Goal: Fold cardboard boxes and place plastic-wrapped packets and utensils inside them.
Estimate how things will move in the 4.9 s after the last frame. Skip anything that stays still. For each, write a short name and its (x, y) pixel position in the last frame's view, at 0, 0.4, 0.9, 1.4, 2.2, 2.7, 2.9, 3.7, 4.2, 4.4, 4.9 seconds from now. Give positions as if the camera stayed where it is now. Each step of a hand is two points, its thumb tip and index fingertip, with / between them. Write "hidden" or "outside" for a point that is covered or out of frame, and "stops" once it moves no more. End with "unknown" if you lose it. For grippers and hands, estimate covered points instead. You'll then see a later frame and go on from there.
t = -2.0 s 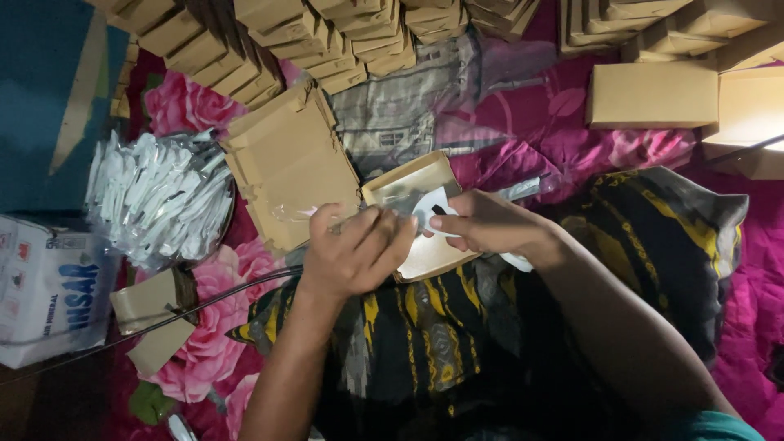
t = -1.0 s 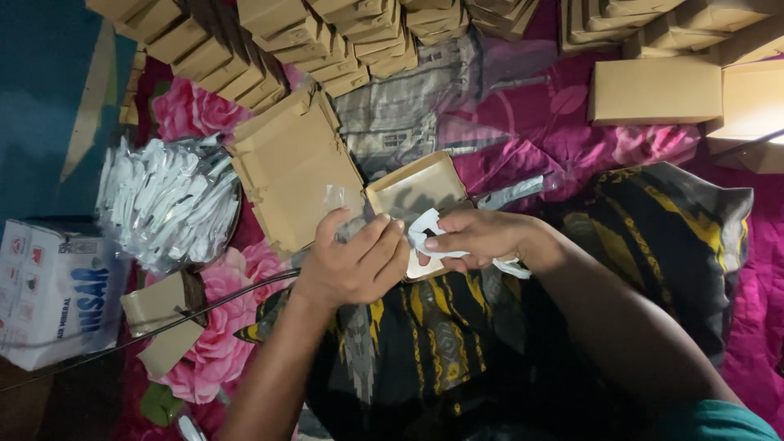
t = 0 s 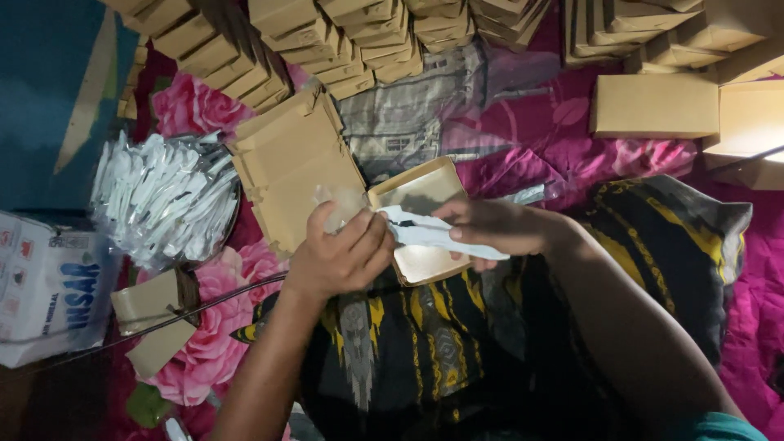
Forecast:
white plastic spoon with napkin: (439, 235) (417, 223) (415, 202) (367, 190) (381, 194) (384, 198) (380, 195) (384, 193) (377, 192) (377, 186) (368, 183)
clear plastic sleeve: (349, 206) (343, 203) (351, 163) (307, 177) (323, 184) (330, 187) (331, 185) (326, 181) (332, 182) (348, 176) (366, 182)
left hand: (391, 233)/(389, 234) (402, 237)/(407, 228) (412, 232)/(361, 199) (337, 176)/(326, 170) (348, 182)/(338, 177) (357, 185)/(349, 180) (360, 184)/(352, 177) (352, 179)/(345, 169) (354, 182)/(348, 171) (379, 186)/(370, 174) (397, 194)/(385, 173)
right hand: (453, 231)/(436, 224) (442, 226)/(427, 213) (444, 220)/(443, 163) (425, 239)/(435, 182) (438, 193)/(446, 190) (435, 209)/(429, 199) (424, 211)/(427, 210) (430, 226)/(430, 195) (435, 205)/(437, 197) stops

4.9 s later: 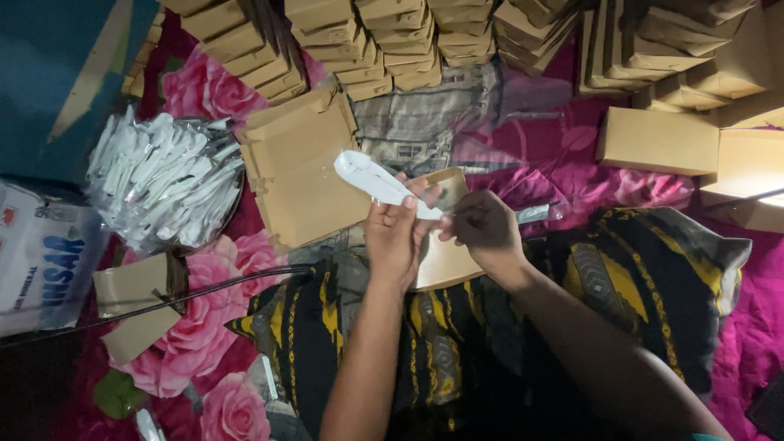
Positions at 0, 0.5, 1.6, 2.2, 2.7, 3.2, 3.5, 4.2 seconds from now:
white plastic spoon with napkin: (385, 185) (382, 186) (368, 190) (384, 186) (399, 189) (489, 188) (489, 189) (480, 188)
clear plastic sleeve: (382, 184) (382, 186) (371, 191) (385, 187) (400, 190) (489, 192) (489, 192) (479, 193)
small white toothpick packet: (271, 376) (271, 376) (271, 376) (271, 376) (271, 376) (271, 376) (250, 367) (195, 343)
left hand: (414, 198)/(402, 176) (421, 203)/(415, 189) (412, 208)/(393, 202) (419, 221)/(403, 214) (432, 223)/(426, 214) (442, 273)/(441, 260) (213, 372)/(207, 364) (227, 351)/(218, 355)
right hand: (448, 217)/(454, 205) (441, 220)/(454, 203) (447, 221)/(441, 207) (440, 234)/(442, 223) (442, 219)/(441, 192) (489, 192)/(487, 193) (482, 191)/(483, 186) (477, 198)/(488, 196)

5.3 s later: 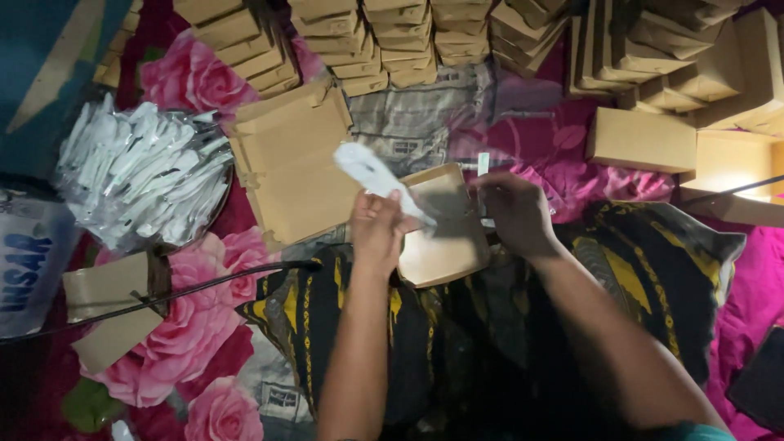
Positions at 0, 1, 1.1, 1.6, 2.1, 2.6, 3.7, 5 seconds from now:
white plastic spoon with napkin: (380, 180) (356, 187) (364, 187) (385, 194) (395, 198) (382, 195) (419, 175) (418, 197)
clear plastic sleeve: (383, 183) (368, 188) (372, 189) (388, 194) (398, 198) (386, 195) (419, 175) (418, 197)
small white toothpick packet: (483, 169) (443, 200) (444, 201) (431, 198) (435, 204) (424, 202) hidden hidden
left hand: (399, 190)/(388, 185) (375, 191)/(356, 184) (386, 192)/(365, 186) (407, 197)/(388, 189) (426, 204)/(400, 195) (420, 198)/(387, 189) (384, 196)/(382, 194) (405, 224)/(395, 212)
right hand: (481, 193)/(469, 181) (469, 206)/(484, 171) (469, 205)/(485, 171) (469, 202)/(474, 184) (464, 210)/(488, 173) (457, 213)/(479, 180) (456, 166)/(467, 153) (441, 209)/(444, 210)

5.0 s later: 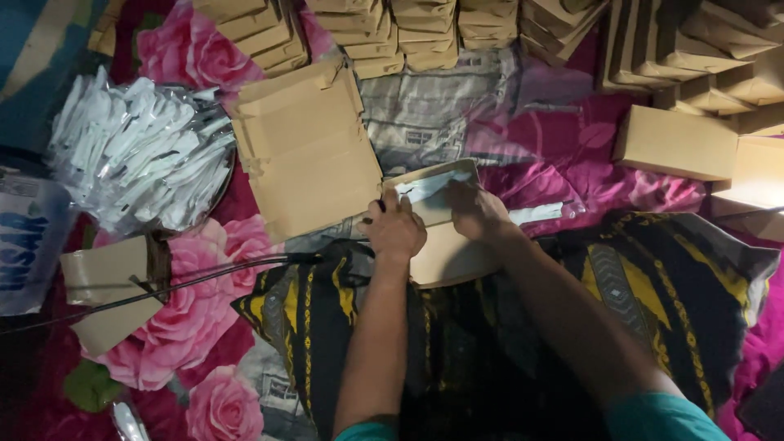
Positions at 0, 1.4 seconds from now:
left hand: (413, 216)/(403, 202) (409, 226)/(413, 231)
right hand: (452, 203)/(455, 203) (482, 188)/(472, 170)

